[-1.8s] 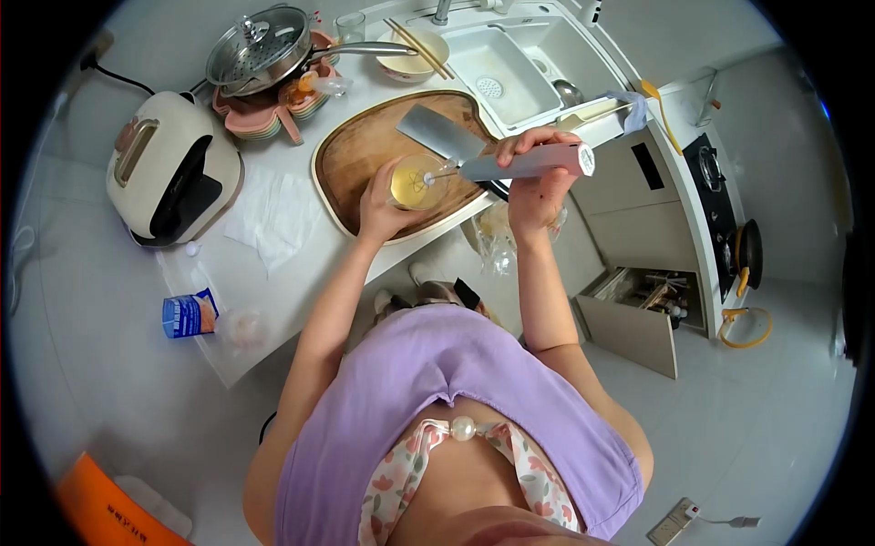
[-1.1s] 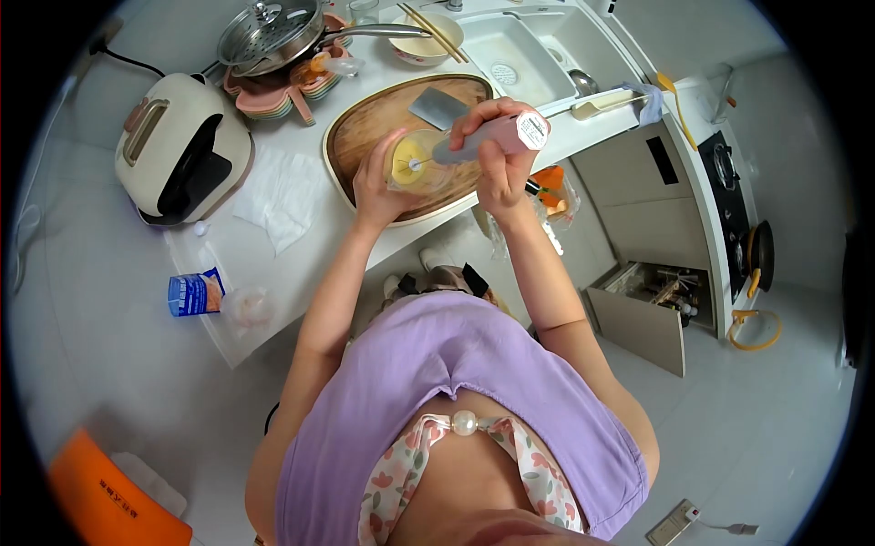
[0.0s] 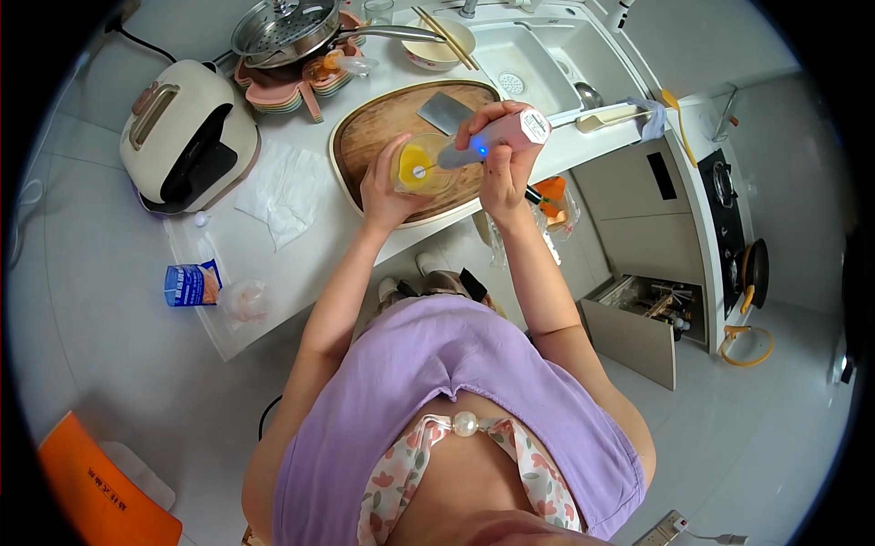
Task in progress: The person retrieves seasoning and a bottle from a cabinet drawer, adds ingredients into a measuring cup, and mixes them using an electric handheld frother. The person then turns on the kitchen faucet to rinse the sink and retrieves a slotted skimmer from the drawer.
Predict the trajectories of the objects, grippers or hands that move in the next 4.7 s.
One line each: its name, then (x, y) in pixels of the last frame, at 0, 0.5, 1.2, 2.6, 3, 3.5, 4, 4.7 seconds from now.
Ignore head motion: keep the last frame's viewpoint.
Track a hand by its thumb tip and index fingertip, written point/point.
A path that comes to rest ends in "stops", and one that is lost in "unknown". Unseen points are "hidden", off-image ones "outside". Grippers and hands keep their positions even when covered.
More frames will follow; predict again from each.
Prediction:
right hand: (497, 150)/(504, 107) (496, 155)/(504, 112) (491, 160)/(502, 113) (498, 164)/(510, 118) stops

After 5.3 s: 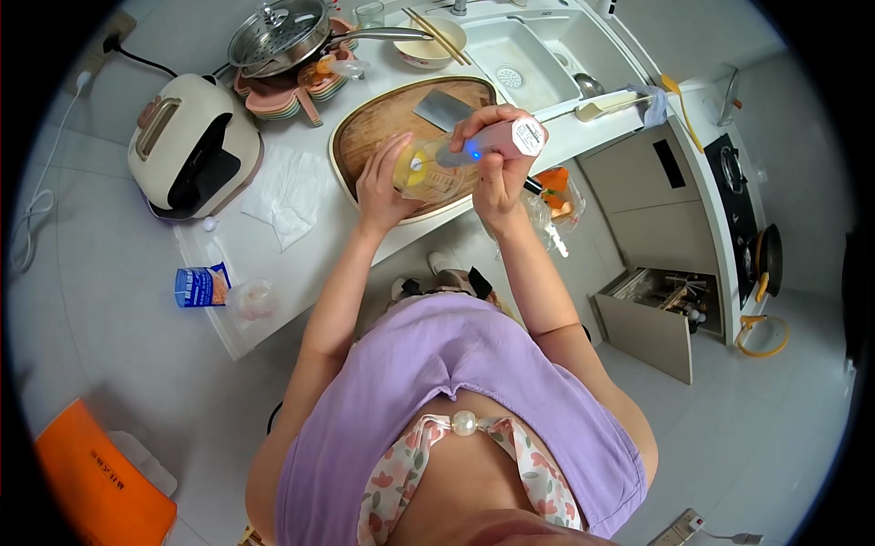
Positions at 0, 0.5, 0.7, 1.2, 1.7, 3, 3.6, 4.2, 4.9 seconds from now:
clear measuring cup: (421, 168) (423, 167) (423, 167) (424, 167) (420, 166) (415, 164) (411, 165) (406, 166) (394, 171)
pink and blue electric frother: (484, 145) (488, 145) (490, 146) (494, 146) (490, 144) hidden (481, 141) (520, 137) (487, 149)

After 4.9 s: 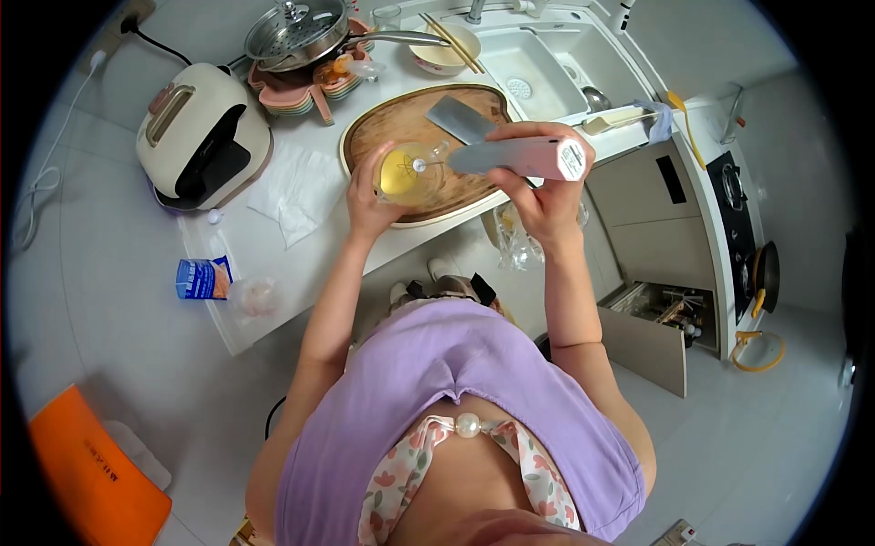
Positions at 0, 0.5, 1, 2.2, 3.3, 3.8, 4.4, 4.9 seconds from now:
clear measuring cup: (407, 173) (393, 168) (384, 163) (331, 181) (309, 213) (260, 153) (367, 444) (414, 309)
pink and blue electric frother: (509, 157) (542, 134) (554, 145) (445, 215) (391, 130) stops
left hand: (418, 190)/(389, 146) (408, 190)/(374, 145) (401, 186)/(362, 145) (350, 206)/(318, 163) (315, 234)/(290, 183) (260, 183)/(241, 109) (376, 427)/(322, 328) (409, 358)/(385, 235)
right hand: (485, 169)/(535, 123) (581, 128)/(616, 102) (602, 139)/(618, 131) (467, 249)/(470, 220) (380, 152)/(392, 134) (400, 158)/(420, 128) (601, 357)/(495, 253) (460, 311)/(470, 311)

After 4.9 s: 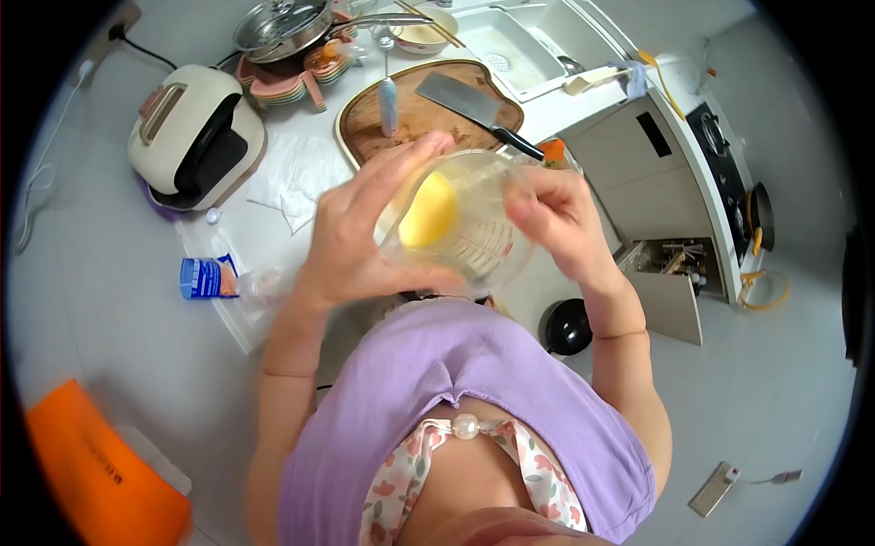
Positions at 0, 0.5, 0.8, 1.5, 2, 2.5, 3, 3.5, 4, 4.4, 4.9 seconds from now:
clear measuring cup: (458, 221) (513, 184) (569, 209) (490, 181) (426, 128) (453, 121) (448, 129) stops
left hand: (461, 270)/(433, 132) (429, 234)/(382, 144) (529, 250)/(515, 163) (538, 193)/(509, 166) (462, 130)/(429, 116) (492, 130)/(465, 133) (624, 149)/(617, 129) (594, 143)/(583, 117) (581, 140)/(563, 131) (585, 146)/(565, 130) (598, 136)/(581, 129)
right hand: (510, 204)/(513, 216) (558, 178)/(557, 196) (607, 207)/(611, 230) (634, 203)/(625, 192) (653, 178)/(646, 177) (678, 176)/(672, 177) (694, 191)/(685, 196) (672, 187)/(668, 182) (643, 147)/(633, 142) (577, 23)/(566, 20) outside

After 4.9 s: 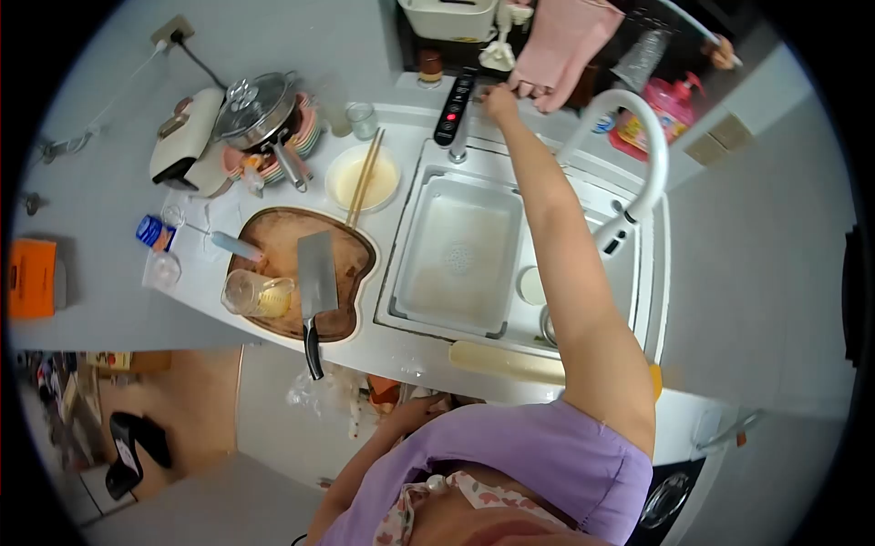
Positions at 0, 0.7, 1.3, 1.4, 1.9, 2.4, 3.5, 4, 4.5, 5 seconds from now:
white gooseneck faucet: (654, 134) (654, 134) (654, 134) (654, 134) (654, 134) (633, 134) (517, 113) (515, 120) (518, 114) (517, 112)
white faucet lever: (533, 154) (533, 154) (533, 154) (533, 154) (531, 155) (532, 156) (522, 147) (528, 138) (521, 138) (528, 148)
left hand: (444, 416)/(445, 393) (419, 402)/(423, 389) (408, 395)/(410, 384) (405, 394)/(407, 383) (396, 383)/(398, 372) (428, 331)/(429, 311) (502, 197)/(489, 157) (506, 197)/(488, 161) (507, 192)/(489, 155) (511, 190)/(491, 154)
right hand: (480, 95)/(485, 91) (468, 239)/(474, 241) (486, 195)/(497, 189) (507, 165)/(524, 151) (497, 149)/(519, 131) (611, 159)/(624, 187) (520, 148)/(523, 146) (525, 131)/(528, 130) (517, 137)/(529, 129) (524, 167)/(531, 153)

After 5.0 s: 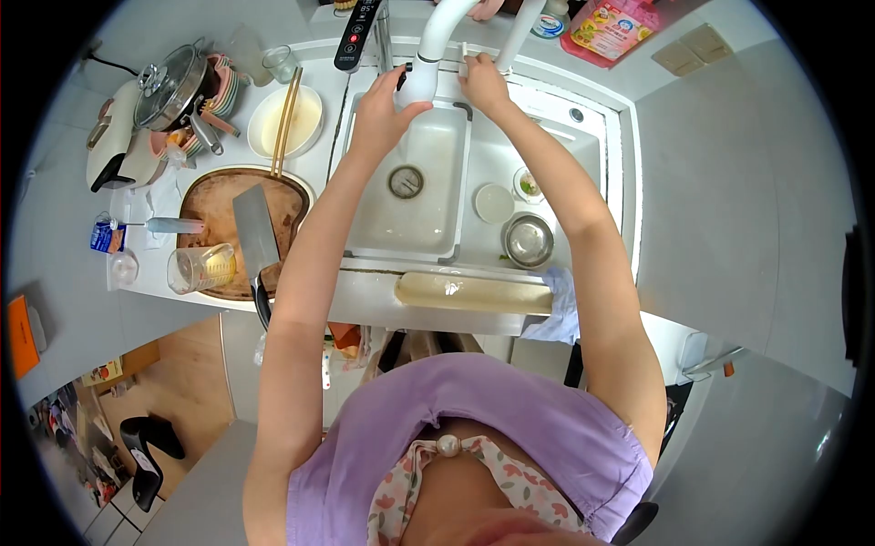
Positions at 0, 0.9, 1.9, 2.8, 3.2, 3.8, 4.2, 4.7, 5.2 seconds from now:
white gooseneck faucet: (443, 22) (437, 27) (427, 24) outside outside outside outside outside outside
left hand: (433, 104)/(406, 69) (432, 105)/(404, 68) (431, 105)/(402, 66) (428, 97)/(396, 58) (420, 83)/(396, 48) (421, 82)/(387, 46) (419, 82)/(383, 50) (417, 82)/(384, 50) (393, 74)/(376, 45)
right hand: (460, 79)/(467, 64) (475, 141)/(479, 138) (452, 248)/(467, 243) (505, 408)/(505, 402) (519, 466)/(514, 465) (588, 495)/(599, 500) (588, 493)/(593, 496) (588, 494)/(595, 495) (590, 491)/(595, 487)

